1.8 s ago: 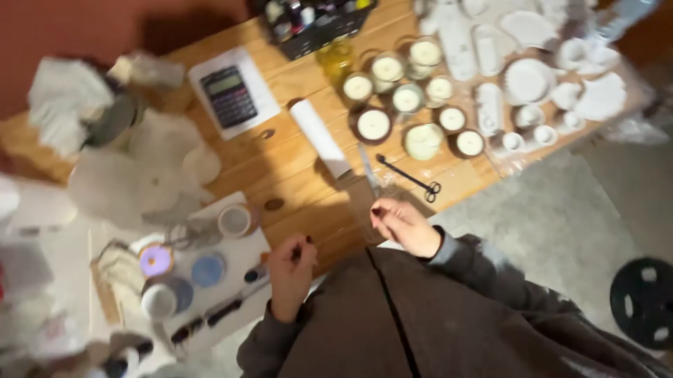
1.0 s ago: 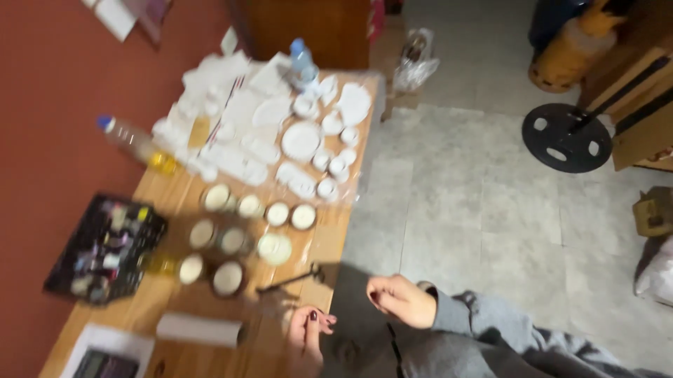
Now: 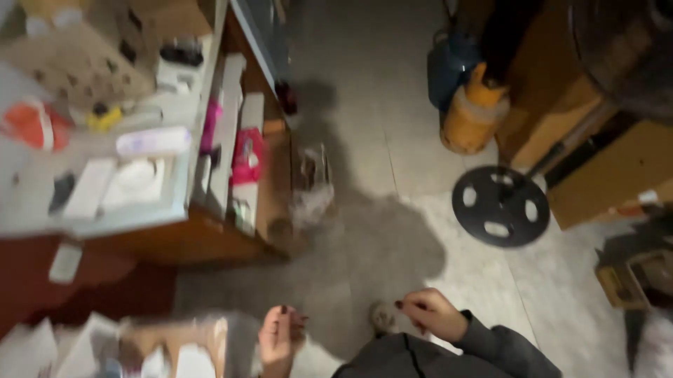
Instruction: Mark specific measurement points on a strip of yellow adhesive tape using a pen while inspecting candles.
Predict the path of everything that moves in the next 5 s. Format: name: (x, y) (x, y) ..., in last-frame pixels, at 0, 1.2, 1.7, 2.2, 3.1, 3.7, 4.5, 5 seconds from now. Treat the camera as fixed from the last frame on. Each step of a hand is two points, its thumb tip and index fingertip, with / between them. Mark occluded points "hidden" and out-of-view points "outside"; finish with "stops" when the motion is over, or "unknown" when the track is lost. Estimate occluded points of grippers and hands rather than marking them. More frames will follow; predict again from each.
yellow plastic basket: hidden hidden hidden (225, 48) (241, 6) (234, 12) (224, 7) (225, 27)
white and purple thermometer gun: hidden hidden hidden (223, 52) (251, 14) (241, 16) outside (233, 32)
right hand: (402, 310)/(413, 324) (239, 47)/(240, 51) (201, 41)/(202, 47) (233, 39)/(233, 46) outside/(252, 1) outside/(250, 4) outside/(244, 1) (246, 13)/(247, 19)

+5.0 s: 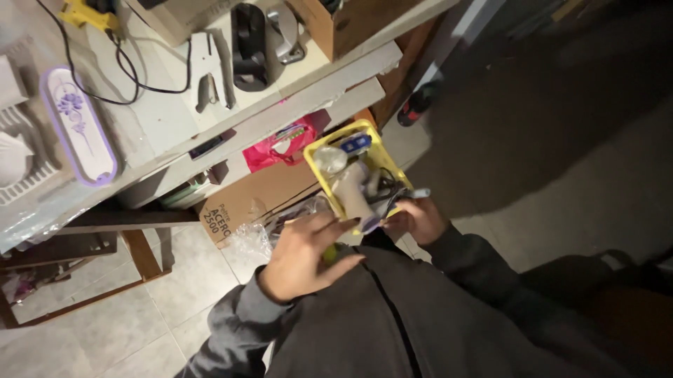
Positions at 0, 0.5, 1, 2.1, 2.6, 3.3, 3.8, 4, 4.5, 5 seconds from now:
roll of neon yellow label tape: (329, 254) (301, 283) outside outside outside outside outside outside outside outside
yellow plastic basket: (359, 175) (390, 131) hidden hidden hidden hidden hidden hidden hidden hidden
left hand: (358, 264)/(356, 228) (333, 276)/(324, 262) (330, 371)/(317, 363) outside outside outside outside outside outside outside
right hand: (402, 200)/(394, 202) (402, 126)/(392, 127) (416, 147)/(408, 154) outside outside outside outside outside outside outside

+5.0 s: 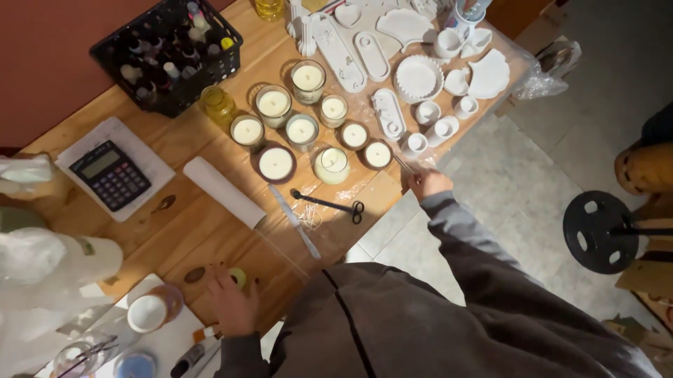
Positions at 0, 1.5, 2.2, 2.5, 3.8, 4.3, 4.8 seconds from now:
roll of neon yellow label tape: (237, 277) outside outside outside outside outside outside
clear pen with black cap: (407, 168) outside outside outside outside outside outside
left hand: (253, 278)/(229, 264) outside outside outside outside outside outside
right hand: (412, 177)/(417, 178) outside/(261, 329) outside/(251, 360) outside/(264, 340) (292, 377)/outside outside outside

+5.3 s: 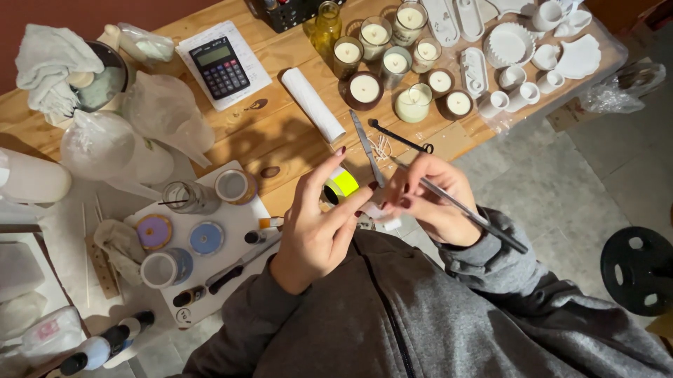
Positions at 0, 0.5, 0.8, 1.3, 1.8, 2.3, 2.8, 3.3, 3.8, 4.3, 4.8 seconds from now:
roll of neon yellow label tape: (341, 187) (335, 186) (336, 185) (339, 187) (339, 199) (341, 225) (343, 231) (308, 231) (315, 220) (323, 211) (333, 199)
clear pen with black cap: (459, 206) (449, 221) (447, 231) (459, 220) (498, 199) (420, 213) (418, 196) (503, 156) (455, 155) (428, 173) (378, 207)
small yellow tape scrap: hidden hidden hidden (395, 196) (428, 160) (377, 182) (368, 195) (474, 140) (460, 143) (448, 146) (448, 146)
left hand: (350, 212)/(366, 190) (343, 212)/(360, 187) (345, 210)/(359, 188) (349, 208)/(359, 181) (343, 206)/(353, 179) (342, 215)/(371, 186) (353, 243)/(369, 206) (321, 240)/(327, 214) (325, 232)/(334, 213) (334, 223)/(340, 201) (342, 213)/(334, 196)
right hand: (402, 207)/(413, 196) (390, 228)/(397, 208) (389, 216)/(402, 208) (405, 193)/(430, 193) (436, 161)/(460, 156) (383, 192)/(401, 191) (380, 194)/(391, 186) (478, 139)/(491, 135) (455, 134)/(452, 141) (466, 136)/(471, 133) (354, 203)/(348, 180)

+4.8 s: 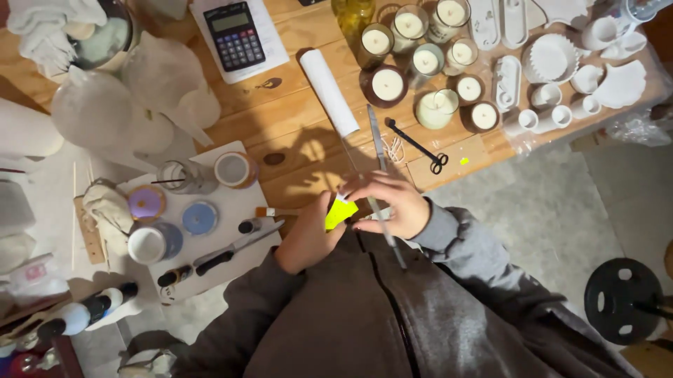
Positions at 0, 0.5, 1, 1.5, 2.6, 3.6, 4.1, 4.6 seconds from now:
roll of neon yellow label tape: (340, 212) (330, 217) (335, 179) (313, 160) (292, 133) stops
clear pen with black cap: (385, 227) (388, 218) (393, 197) (353, 215) (373, 198) (351, 208) stops
left hand: (345, 223)/(340, 204) (334, 225)/(326, 210) (327, 192)/(326, 175) (308, 139)/(305, 137) (312, 197)/(324, 182) stops
right hand: (360, 218)/(359, 193) (356, 216)/(359, 198) (355, 192)/(361, 185) (338, 195)/(347, 191) (344, 189)/(341, 184) (328, 191)/(334, 192) stops

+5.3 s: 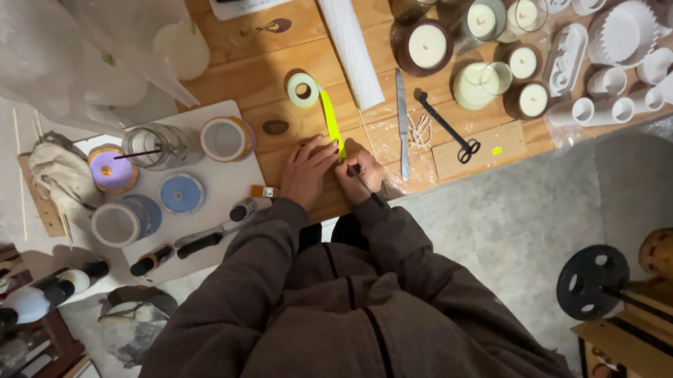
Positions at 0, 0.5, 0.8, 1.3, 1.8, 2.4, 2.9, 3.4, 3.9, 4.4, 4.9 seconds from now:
clear pen with black cap: (366, 186) (365, 188) (366, 186) (364, 186) (363, 156) (367, 141) stops
left hand: (325, 169)/(337, 156) (324, 170)/(337, 156) (324, 169)/(336, 155) (323, 169)/(336, 155) (326, 164)/(336, 152) (344, 148)/(336, 146) (343, 150)/(341, 146) (340, 151)/(336, 138) (338, 151)/(331, 137) stops
right hand: (343, 163)/(350, 166) (344, 162)/(351, 166) (344, 162)/(351, 166) (344, 161)/(352, 164) (362, 182)/(367, 173) (348, 172)/(368, 173) (349, 165)/(360, 162) (353, 163)/(353, 155) (351, 163)/(352, 158) (357, 161)/(355, 159) (352, 165)/(353, 161)

